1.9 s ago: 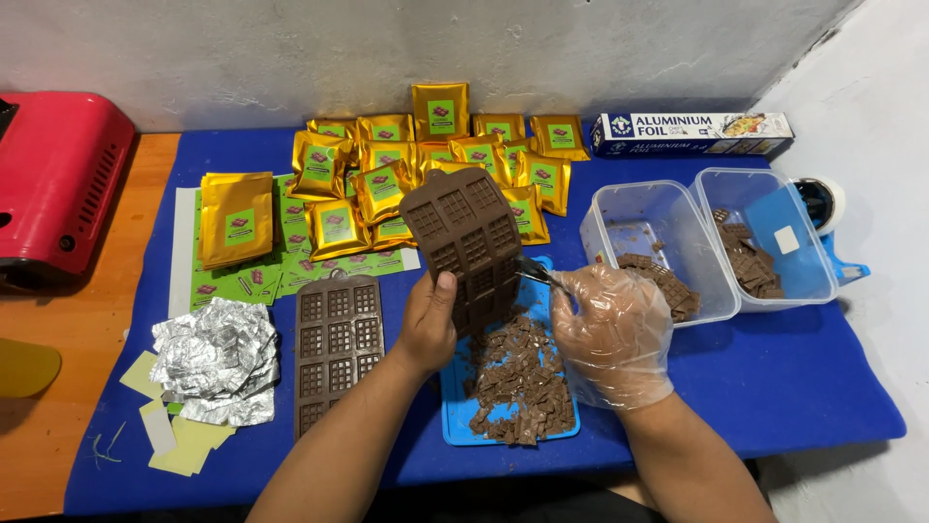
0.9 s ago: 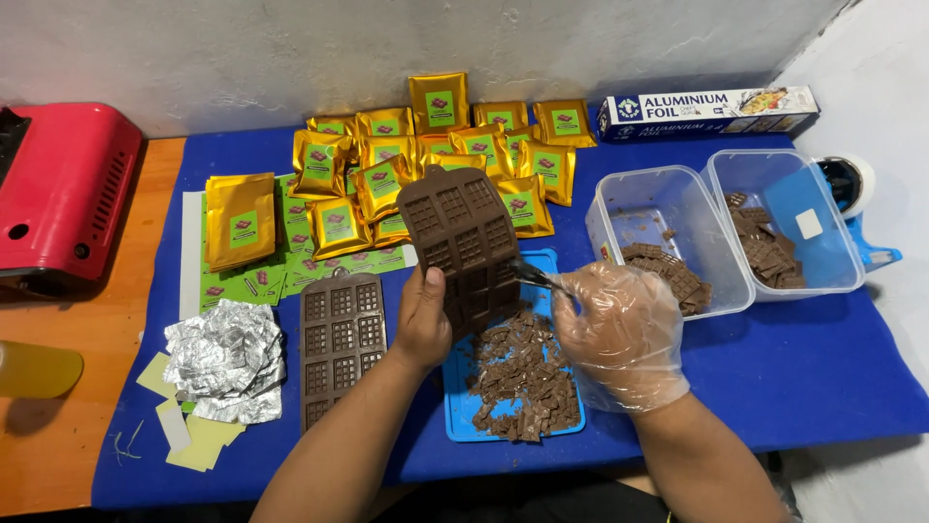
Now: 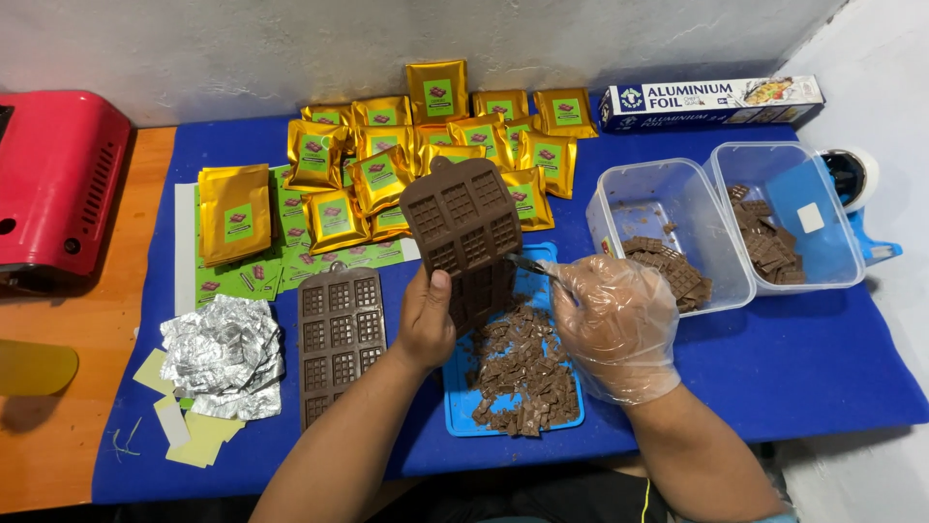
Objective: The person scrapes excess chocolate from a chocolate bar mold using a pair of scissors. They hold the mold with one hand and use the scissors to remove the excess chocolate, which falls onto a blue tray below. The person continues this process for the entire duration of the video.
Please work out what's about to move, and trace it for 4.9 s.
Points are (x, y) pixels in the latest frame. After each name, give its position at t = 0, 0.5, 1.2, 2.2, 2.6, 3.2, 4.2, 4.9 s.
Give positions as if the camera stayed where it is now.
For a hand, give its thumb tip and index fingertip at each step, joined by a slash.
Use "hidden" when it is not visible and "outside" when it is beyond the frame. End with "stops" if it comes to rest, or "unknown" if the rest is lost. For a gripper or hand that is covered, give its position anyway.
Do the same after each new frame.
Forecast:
brown silicone chocolate mold: (466, 237) (456, 232) (466, 258) (493, 257) (493, 258) (491, 255) (489, 263) (489, 265)
black-handled scissors: (537, 269) (538, 267) (567, 286) (540, 266) (516, 257) (529, 281) (538, 297) (550, 288)
left hand: (434, 273)/(461, 237) (424, 272)/(454, 237) (453, 319)/(480, 251) (485, 330)/(508, 278) (484, 326)/(506, 271) (474, 310)/(500, 259) (471, 306)/(483, 246) (469, 305)/(482, 247)
right hand: (536, 278)/(556, 277) (553, 277)/(555, 273) (580, 297)/(583, 290) (566, 250)/(580, 276) (553, 226)/(554, 249) (555, 275)/(576, 290) (568, 297)/(574, 304) (575, 290)/(573, 294)

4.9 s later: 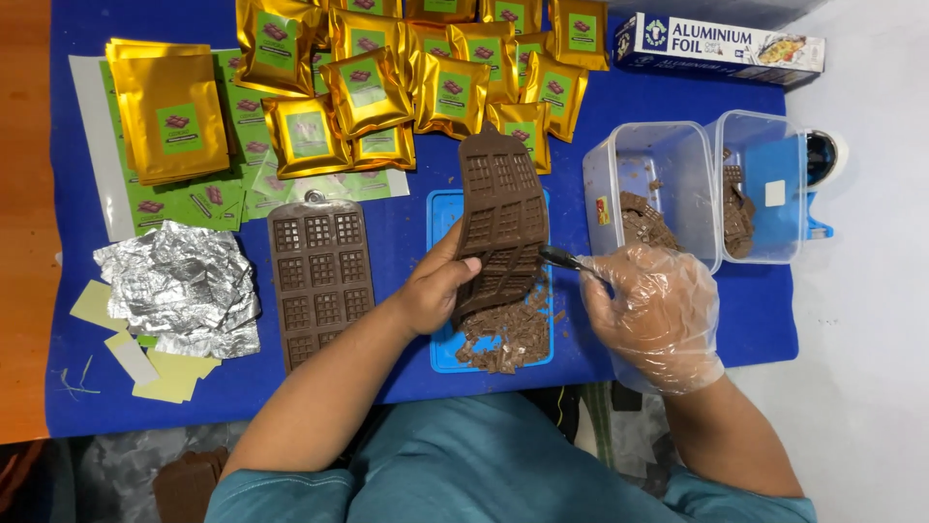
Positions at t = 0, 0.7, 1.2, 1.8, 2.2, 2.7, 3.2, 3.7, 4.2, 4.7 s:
brown silicone chocolate mold: (502, 225) (496, 215) (497, 217) (502, 221) (493, 218) (486, 225) (487, 227) (503, 239) (516, 252) (496, 244)
black-handled scissors: (566, 261) (566, 265) (549, 268) (547, 255) (566, 260) (561, 288) (575, 271) (574, 234) (588, 229) (574, 270)
left hand: (477, 264)/(497, 205) (470, 255)/(491, 201) (474, 256)/(492, 199) (474, 258)/(492, 197) (468, 254)/(482, 195) (444, 230)/(463, 182) (444, 234)/(465, 190) (460, 259)/(499, 210) (552, 357)/(564, 291) (516, 279)/(541, 249)
right hand: (591, 268)/(589, 271) (593, 266)/(593, 274) (583, 255)/(580, 271) (568, 268)/(570, 269) (580, 266)/(584, 268) (569, 288)/(573, 295) (573, 277)/(582, 286) (549, 267)/(555, 280) (560, 254)/(575, 264) (585, 280)/(590, 290)

